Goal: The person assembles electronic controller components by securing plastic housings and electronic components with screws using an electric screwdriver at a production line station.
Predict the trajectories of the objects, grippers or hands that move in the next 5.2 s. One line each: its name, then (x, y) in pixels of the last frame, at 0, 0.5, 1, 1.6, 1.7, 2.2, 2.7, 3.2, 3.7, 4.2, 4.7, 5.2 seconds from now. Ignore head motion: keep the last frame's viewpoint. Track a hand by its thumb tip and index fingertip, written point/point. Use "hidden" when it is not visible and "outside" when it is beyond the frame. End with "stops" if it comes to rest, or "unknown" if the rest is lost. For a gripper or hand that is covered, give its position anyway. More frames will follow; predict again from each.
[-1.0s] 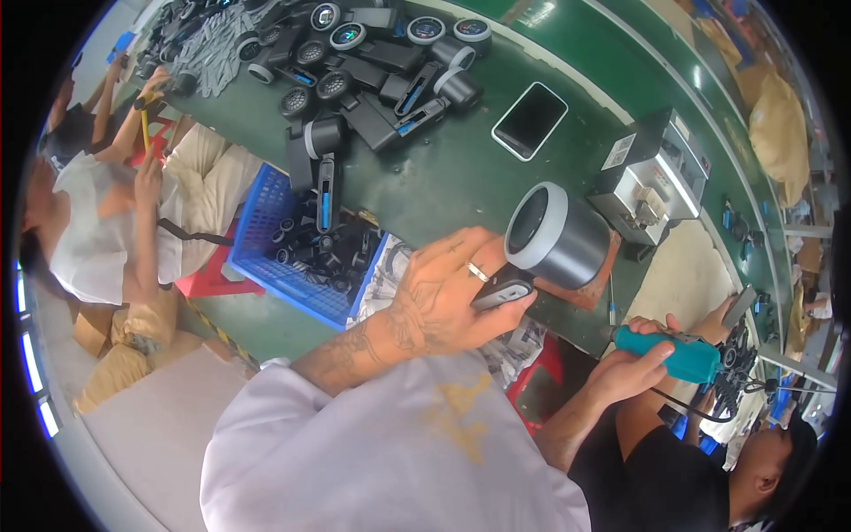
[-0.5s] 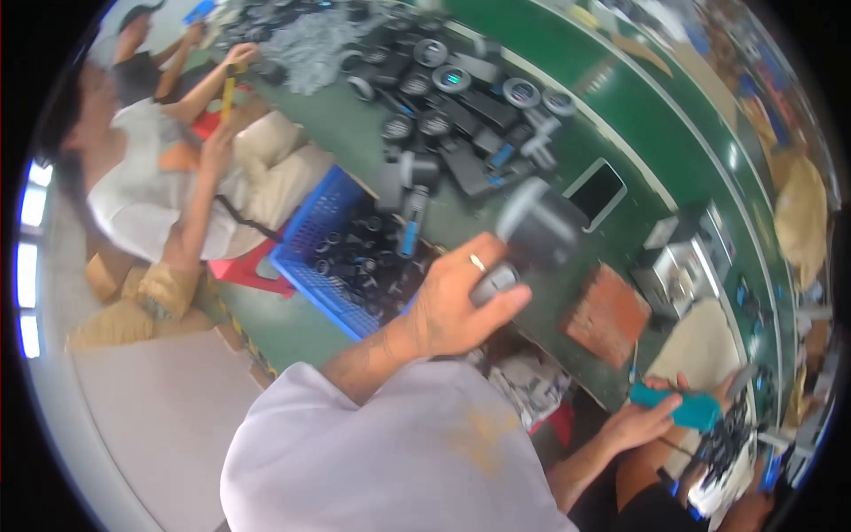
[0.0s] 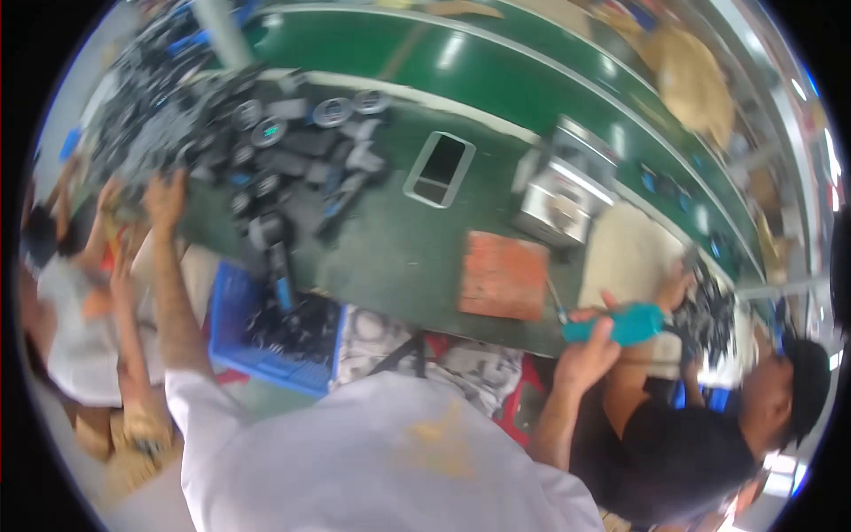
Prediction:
teal electric screwdriver: (616, 326) (633, 337) (641, 352) (652, 335) (662, 322) (639, 212) (643, 248) (628, 249) (637, 229) (635, 220) (634, 272) (625, 268)
black controller with round grey-rimmed head: hidden hidden (610, 224) (560, 283) (562, 279) (556, 280) (558, 280) (554, 281) (557, 278) stops
left hand: (192, 163)/(181, 157) (596, 253)/(596, 240) (598, 243)/(599, 232) (538, 296)/(541, 277) (542, 290)/(544, 271) (543, 275)/(540, 261) (542, 273)/(539, 262) (543, 275)/(542, 263) (541, 268)/(539, 261) (537, 264)/(537, 259) (538, 277)/(544, 261) (541, 276)/(546, 259)
right hand: (611, 321)/(607, 302) (623, 330)/(616, 314) (631, 347)/(627, 328) (650, 336)/(623, 311) (664, 321)/(632, 288) (625, 200)/(607, 191) (629, 235)/(611, 222) (611, 236)/(594, 234) (616, 211)/(604, 210) (618, 206)/(603, 205) (618, 259)/(601, 247) (605, 256)/(588, 256)

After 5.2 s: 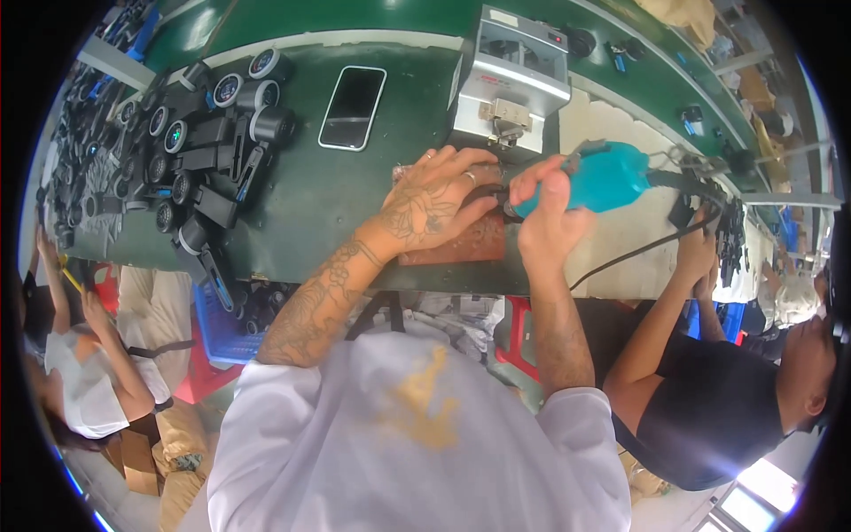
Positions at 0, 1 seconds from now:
teal electric screwdriver: (592, 181) (628, 216)
black controller with round grey-rimmed head: (505, 197) (151, 187)
left hand: (489, 204)/(492, 181) (141, 180)/(161, 178)
right hand: (559, 169)/(540, 171) (614, 203)/(594, 204)

